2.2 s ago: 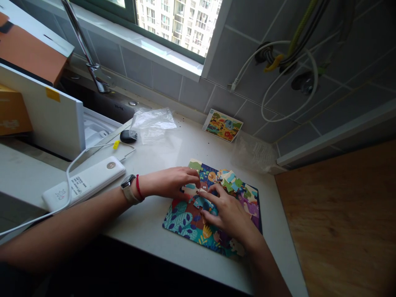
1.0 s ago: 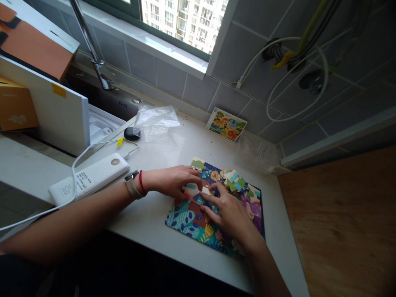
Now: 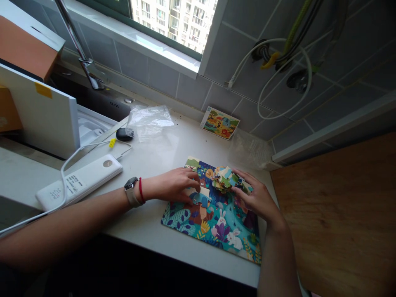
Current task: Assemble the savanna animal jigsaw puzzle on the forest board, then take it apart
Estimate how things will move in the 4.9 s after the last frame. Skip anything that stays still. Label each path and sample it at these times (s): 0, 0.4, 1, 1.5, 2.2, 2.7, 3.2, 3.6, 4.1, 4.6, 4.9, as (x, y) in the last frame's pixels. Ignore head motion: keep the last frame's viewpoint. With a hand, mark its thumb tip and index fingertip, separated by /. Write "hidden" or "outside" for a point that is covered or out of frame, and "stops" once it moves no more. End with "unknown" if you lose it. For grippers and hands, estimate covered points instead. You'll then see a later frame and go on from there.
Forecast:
puzzle piece with river, bush and cream edge: (226, 175) (228, 175) (227, 187) (203, 207) (207, 186) (198, 205) (202, 219) (201, 219) (199, 219) stops
left hand: (192, 203)/(198, 194) (191, 202)/(198, 193) (191, 203)/(197, 194) (195, 204)/(202, 190) (202, 182)/(209, 173) (201, 178)/(206, 173) (197, 203)/(207, 191) (193, 208)/(204, 196) (194, 205)/(197, 200) (192, 204)/(198, 201) (190, 204)/(199, 200)
right hand: (234, 186)/(231, 170) (231, 186)/(232, 170) (231, 194)/(226, 176) (207, 200)/(210, 199) (213, 191)/(216, 190) (201, 198)/(208, 206) (207, 210)/(220, 221) (209, 224)/(214, 215) (202, 219)/(213, 222) (201, 219)/(211, 228) (200, 219)/(210, 229)

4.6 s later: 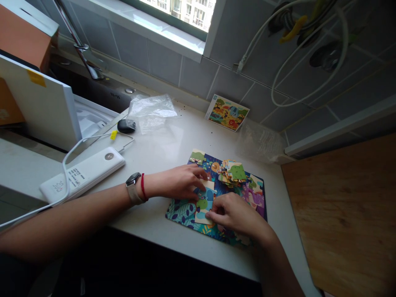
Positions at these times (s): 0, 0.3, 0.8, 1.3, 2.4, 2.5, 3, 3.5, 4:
puzzle piece with river, bush and cream edge: (204, 212) (203, 212) (203, 212) (206, 214) (255, 205) (255, 205) (255, 205) hidden hidden
green treetop puzzle piece: (238, 172) (238, 172) (238, 172) (238, 172) (238, 172) (238, 172) (261, 180) hidden hidden
left hand: (197, 198)/(204, 195) (196, 199)/(205, 195) (196, 198)/(205, 195) (197, 200)/(203, 194) (200, 202)/(204, 193) (201, 200)/(204, 192) (205, 189)/(208, 189) (209, 186)/(210, 189) (209, 187)/(211, 187)
right hand: (207, 214)/(218, 223) (206, 214)/(217, 224) (208, 228)/(212, 203) (213, 226)/(214, 209) (245, 182)/(248, 169) (237, 182)/(238, 160) (252, 189)/(250, 170) (227, 170)/(236, 160) (239, 171)/(237, 162)

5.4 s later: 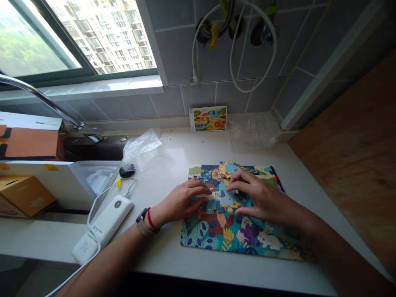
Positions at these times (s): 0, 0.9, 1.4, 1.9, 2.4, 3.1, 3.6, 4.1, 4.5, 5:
blue elephant head puzzle piece: (226, 198) (236, 210) (239, 208) (225, 218) (224, 218) (236, 221) stops
blue elephant body puzzle piece: (231, 167) (231, 167) (231, 167) (231, 167) (231, 167) (231, 167) (231, 167) (231, 167) (231, 167) (217, 152)
left hand: (208, 199)/(213, 197) (199, 199)/(213, 201) (209, 214)/(215, 201) (210, 213)/(214, 201) (210, 215)/(213, 202) (210, 214)/(213, 204) (208, 208)/(212, 202) (207, 206)/(212, 202) (200, 197)/(213, 197) (198, 194)/(211, 194)
right hand: (237, 212)/(227, 195) (248, 223)/(231, 213) (251, 217)/(234, 209) (239, 233)/(223, 220) (234, 230)/(223, 212) (241, 203)/(237, 195) (235, 185)/(229, 173) (236, 192)/(232, 177) (226, 157)/(229, 149) (225, 154)/(230, 149)

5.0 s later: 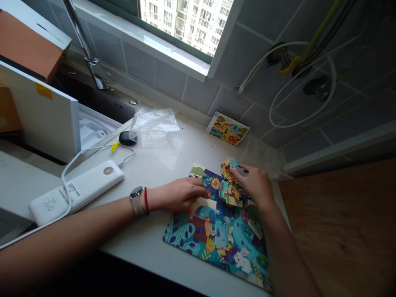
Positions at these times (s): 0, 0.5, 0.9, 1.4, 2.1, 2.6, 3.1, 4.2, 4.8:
blue elephant body puzzle piece: (231, 165) (207, 225) (207, 232) (208, 234) (205, 232) (204, 232) (203, 232) (209, 230) (209, 230)
left hand: (198, 196)/(210, 201) (204, 205)/(209, 203) (201, 234)/(212, 218) (204, 243)/(213, 221) (204, 238)/(212, 220) (203, 239)/(212, 218) (204, 240)/(213, 218) (207, 227)/(216, 210) (204, 214)/(206, 213)
right hand: (232, 169)/(236, 167) (216, 245)/(213, 229) (218, 249)/(215, 226) (225, 249)/(223, 229) (228, 243)/(222, 233) (225, 243)/(218, 235) (223, 243)/(218, 236) (244, 223)/(240, 220) (238, 211)/(240, 196)

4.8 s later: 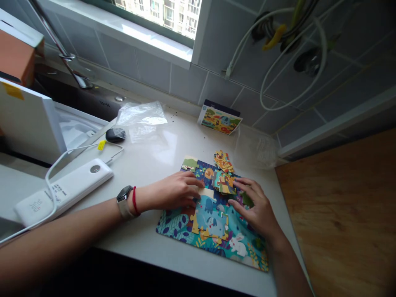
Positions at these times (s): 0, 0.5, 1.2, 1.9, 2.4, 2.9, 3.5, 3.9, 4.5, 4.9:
orange lion puzzle piece: (223, 160) (223, 160) (223, 160) (223, 160) (223, 160) (223, 160) (227, 158) (228, 160) (222, 183) (191, 203)
left hand: (196, 204)/(199, 202) (199, 206)/(203, 201) (205, 199)/(205, 198) (201, 216)/(202, 207) (207, 210)/(208, 210) (214, 212)/(214, 213) (218, 165)/(232, 162) (225, 165)/(228, 166) (214, 187)/(218, 187) (183, 209)/(187, 205)
right hand: (232, 198)/(233, 183) (215, 192)/(215, 173) (217, 191)/(215, 174) (226, 187)/(221, 172) (231, 189)/(224, 175) (235, 190)/(229, 175) (228, 180)/(231, 175) (230, 180)/(230, 173) (231, 177)/(231, 172) (251, 177)/(244, 173)

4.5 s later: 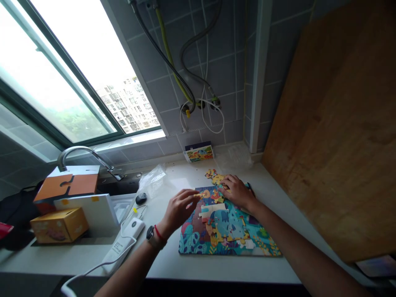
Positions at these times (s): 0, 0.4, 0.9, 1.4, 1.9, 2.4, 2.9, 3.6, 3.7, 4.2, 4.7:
orange lion puzzle piece: (204, 195) (195, 220) (196, 217) (196, 216) (194, 216) (196, 218) stops
left hand: (198, 200)/(202, 199) (191, 228)/(193, 224) (193, 225)/(195, 215) (193, 222)/(194, 217) (192, 220)/(187, 205) (189, 222)/(194, 214) (187, 225)/(189, 212) (189, 228)/(192, 223) (189, 227)/(192, 222) (186, 223)/(188, 215) (184, 218)/(188, 217)
right hand: (219, 189)/(219, 185) (225, 181)/(222, 181) (206, 229)/(201, 225) (207, 228)/(202, 224) (212, 225)/(206, 220) (216, 221)/(213, 217) (217, 221)/(213, 217) (219, 213)/(215, 209) (219, 206)/(216, 203) (205, 176)/(207, 173) (217, 167)/(216, 168)

